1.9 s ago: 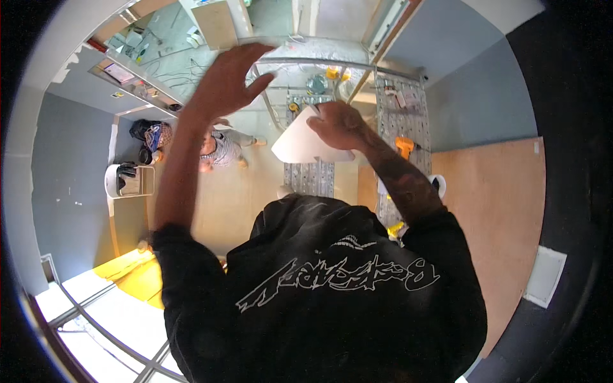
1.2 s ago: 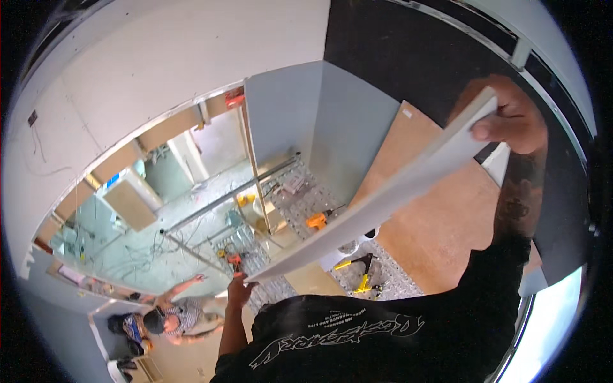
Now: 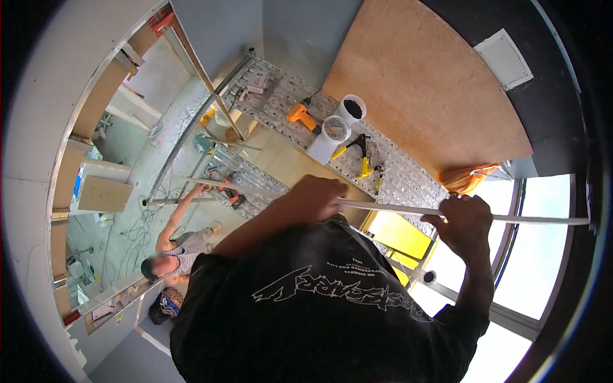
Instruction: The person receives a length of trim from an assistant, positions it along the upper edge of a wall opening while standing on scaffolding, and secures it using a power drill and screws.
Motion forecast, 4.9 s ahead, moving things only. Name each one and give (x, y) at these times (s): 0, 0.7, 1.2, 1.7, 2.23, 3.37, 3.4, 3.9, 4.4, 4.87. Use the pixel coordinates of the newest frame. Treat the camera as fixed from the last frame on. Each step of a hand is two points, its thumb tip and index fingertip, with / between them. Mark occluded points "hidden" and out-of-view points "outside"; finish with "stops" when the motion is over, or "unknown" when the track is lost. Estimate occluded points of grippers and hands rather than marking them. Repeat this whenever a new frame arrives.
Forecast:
long white trim board: (369, 206) (440, 182) (501, 128) (538, 104) (568, 81) hidden hidden hidden hidden hidden
left hand: (341, 209)/(339, 195) (342, 134)/(339, 122) (449, 68)/(453, 54) (529, 56)/(543, 49) unknown
right hand: (429, 220)/(446, 214) (498, 233)/(509, 233) (538, 236)/(542, 244) (543, 264)/(543, 269) (552, 247)/(552, 250) (559, 202)/(560, 204) (562, 198)/(563, 199) unknown

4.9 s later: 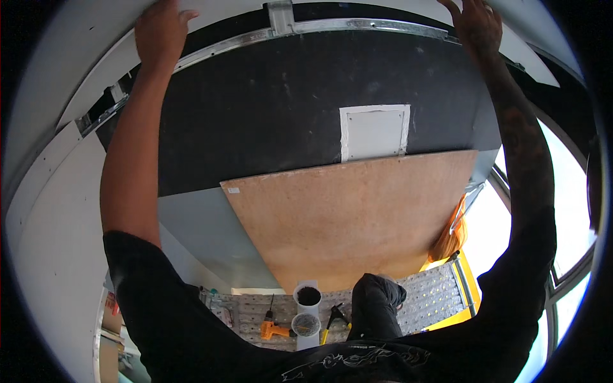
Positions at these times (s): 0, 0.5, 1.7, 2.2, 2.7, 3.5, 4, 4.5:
long white trim board: (251, 5) outside (302, 3) (299, 2) (302, 6) outside (315, 10) (302, 16)
left hand: (195, 8)/outside (174, 14)/(164, 4) (195, 19)/(177, 13) (191, 23)/(139, 36) (193, 45)/(140, 39) (201, 53)/(155, 29) (210, 69)/(172, 44) (311, 332)/(309, 323)

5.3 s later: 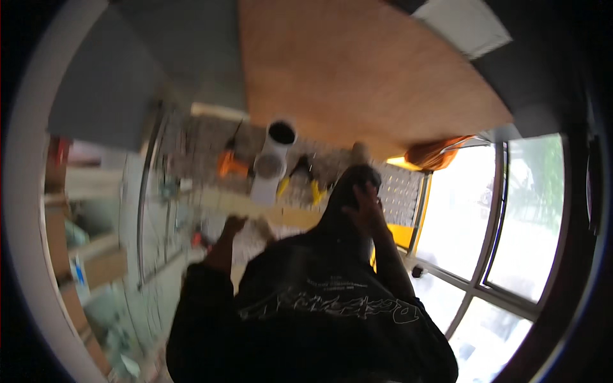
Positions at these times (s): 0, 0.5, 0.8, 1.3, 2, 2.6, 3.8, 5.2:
orange cordless drill: (229, 164) (229, 164) (229, 164) (229, 164) (229, 164) (229, 164) (228, 165) (405, 215)
left hand: (250, 217)/(249, 217) (281, 179)/(276, 170) (288, 141)/(285, 137) (292, 147)/(289, 145) (294, 145)/(291, 143) (288, 131)/(292, 133) (238, 164)/(240, 167) (244, 206)/(246, 200)
right hand: (346, 209)/(358, 185) (353, 221)/(364, 202) (366, 227)/(375, 211) (372, 228)/(384, 212) (373, 231)/(384, 215) (374, 233)/(386, 216) (366, 234)/(378, 217) (382, 222)/(373, 200)

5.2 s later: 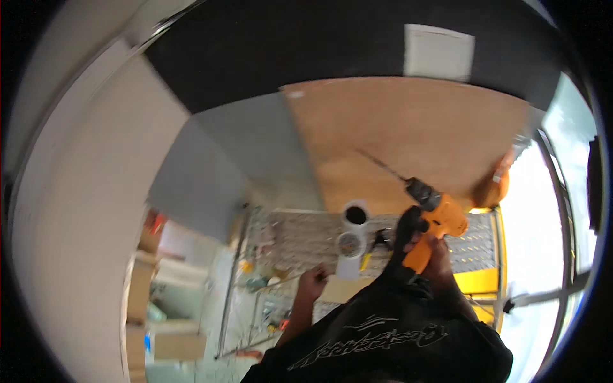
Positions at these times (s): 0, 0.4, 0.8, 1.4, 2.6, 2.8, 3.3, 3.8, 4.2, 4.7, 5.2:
orange cordless drill: (443, 216) (488, 231) (503, 231) (508, 248) (458, 253) (458, 260) (451, 270) (458, 279) (511, 280) (545, 294) (556, 313)
handful of black screws: hidden hidden hidden hidden (353, 222) (351, 230) (347, 241) (352, 252) hidden hidden hidden
single black screw: hidden hidden hidden hidden (355, 212) (352, 215) (345, 225) (337, 208) (406, 134) hidden hidden
left hand: (321, 271)/(321, 266) (289, 247)/(293, 247) (309, 203)/(314, 202) (311, 208)/(312, 214) (342, 201)/(350, 207) (340, 209)/(348, 215) (332, 217)/(340, 219) (338, 235)/(354, 229) (332, 292)/(336, 286) (321, 301)/(324, 302) (341, 323)/(342, 323)
right hand: (429, 233)/(420, 222) (466, 243)/(471, 225) (481, 243)/(486, 229) (484, 257)/(490, 246) (442, 270)/(447, 249) (439, 275)/(444, 255) (431, 283)/(435, 262) (437, 289)/(440, 267) (490, 285)/(497, 256) (527, 290)/(542, 256) (541, 307)/(558, 286)

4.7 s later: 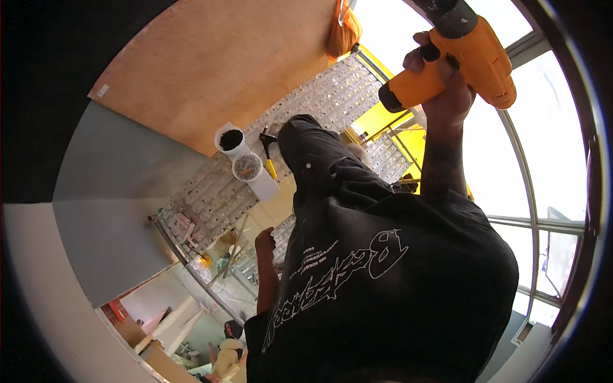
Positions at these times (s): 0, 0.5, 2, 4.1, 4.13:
orange cordless drill: (475, 57) (501, 87) (522, 55) outside outside
left hand: (269, 228)/(273, 226) (303, 229)/(304, 228) (329, 189)/(328, 187) unknown
right hand: (446, 68)/(436, 30) (476, 86)/(479, 62) (514, 51)/(509, 39) (438, 18)/(429, 10) (437, 15)/(428, 7)

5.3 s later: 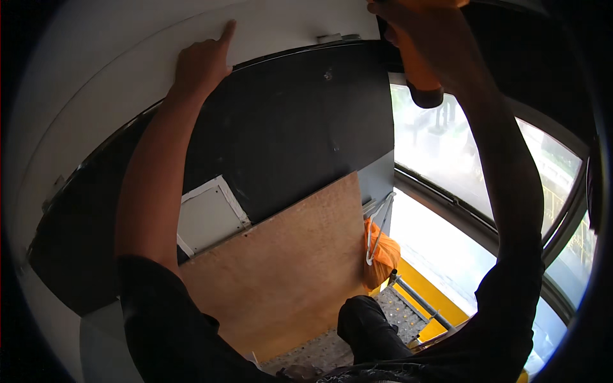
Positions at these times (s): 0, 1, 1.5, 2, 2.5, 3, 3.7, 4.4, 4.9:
orange cordless drill: (417, 34) (384, 27) (379, 33) (380, 32) (383, 24) outside outside (436, 352) outside
left hand: (226, 64)/(234, 20) (227, 63)/(235, 20) (223, 55)/(228, 23) (223, 52)/(230, 22) (231, 62)/(238, 19) (231, 61)/(238, 19) (232, 57)/(237, 18) (304, 363)/(308, 360) (251, 378)/(259, 378)
right hand: (376, 7)/outside outside outside outside outside (327, 4)/outside (351, 13)/(354, 0) (426, 356)/(430, 338) outside/(393, 374)

